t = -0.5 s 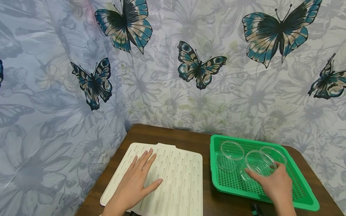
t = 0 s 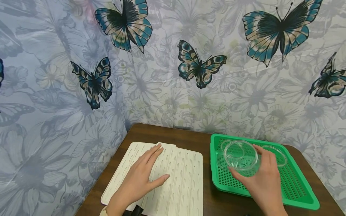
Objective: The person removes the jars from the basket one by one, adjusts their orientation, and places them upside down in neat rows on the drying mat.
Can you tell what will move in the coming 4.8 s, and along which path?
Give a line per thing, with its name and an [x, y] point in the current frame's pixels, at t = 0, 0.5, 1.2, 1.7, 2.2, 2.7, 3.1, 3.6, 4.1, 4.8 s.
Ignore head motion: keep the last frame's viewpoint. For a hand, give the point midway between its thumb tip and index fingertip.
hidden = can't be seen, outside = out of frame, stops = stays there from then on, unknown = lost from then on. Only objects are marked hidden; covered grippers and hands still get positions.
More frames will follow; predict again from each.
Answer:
clear plastic jar: [241, 158] [221, 157] [206, 160] [201, 161] [200, 164] [200, 168] [197, 168] [196, 165] [195, 163] [191, 163]
left hand: [166, 162] [178, 156] [196, 159] [190, 158] [185, 160] [183, 163] [181, 163] [170, 157] [145, 175] [124, 195]
right hand: [244, 159] [219, 156] [194, 161] [191, 165] [209, 169] [220, 166] [215, 166] [216, 165] [214, 164] [209, 163]

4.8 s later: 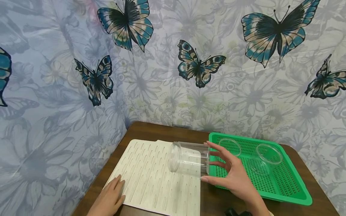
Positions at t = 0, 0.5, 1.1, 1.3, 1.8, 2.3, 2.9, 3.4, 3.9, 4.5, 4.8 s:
clear plastic jar: [189, 158] [178, 160] [157, 148] [151, 147] [143, 146] [137, 148] stops
right hand: [206, 159] [183, 159] [157, 145] [150, 143] [139, 141] [131, 143] [130, 141] [134, 133] [136, 142] [180, 137] [202, 130]

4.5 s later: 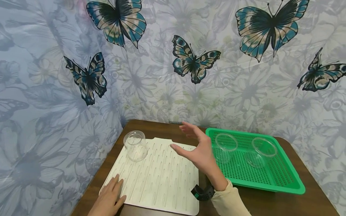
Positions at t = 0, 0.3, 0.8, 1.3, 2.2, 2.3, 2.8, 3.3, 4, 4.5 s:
clear plastic jar: [225, 149] [225, 149] [225, 149] [225, 149] [224, 148] [224, 148] [225, 146] [229, 135] [218, 134] [207, 136]
left hand: [123, 190] [124, 190] [124, 191] [124, 190] [123, 191] [123, 191] [123, 191] [123, 191] [135, 162] [160, 142]
right hand: [177, 135] [198, 127] [226, 126] [229, 134] [227, 143] [227, 143] [230, 141] [231, 132] [217, 133] [202, 136]

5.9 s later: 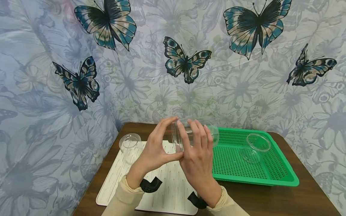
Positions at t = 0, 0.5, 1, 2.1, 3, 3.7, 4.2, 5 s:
clear plastic jar: [195, 136] [187, 135] [186, 140] [184, 143] [187, 140] [185, 141] [180, 145] [162, 145]
left hand: [181, 136] [175, 136] [171, 140] [168, 145] [136, 169] [125, 189] stops
right hand: [179, 135] [184, 142] [211, 138] [201, 141] [205, 138] [203, 139] [187, 143] [159, 141]

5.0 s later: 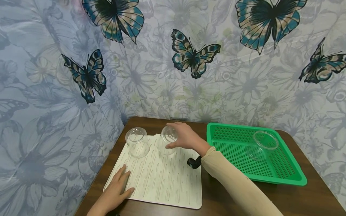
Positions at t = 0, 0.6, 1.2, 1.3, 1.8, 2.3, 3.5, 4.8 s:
right hand: [166, 137] [160, 137] [159, 137] [159, 137] [159, 137] [159, 137] [185, 118] [268, 128]

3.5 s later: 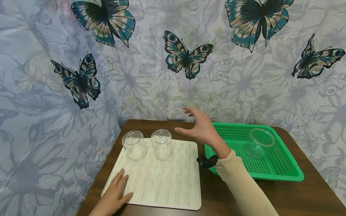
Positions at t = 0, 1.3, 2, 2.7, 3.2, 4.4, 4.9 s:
clear plastic jar: [258, 143] [258, 143] [258, 143] [257, 142] [253, 131] [211, 128] [201, 133]
left hand: [130, 187] [130, 187] [130, 186] [130, 186] [129, 170] [171, 132] [184, 132]
right hand: [179, 119] [263, 126] [266, 139] [264, 136] [255, 127] [202, 129] [185, 133]

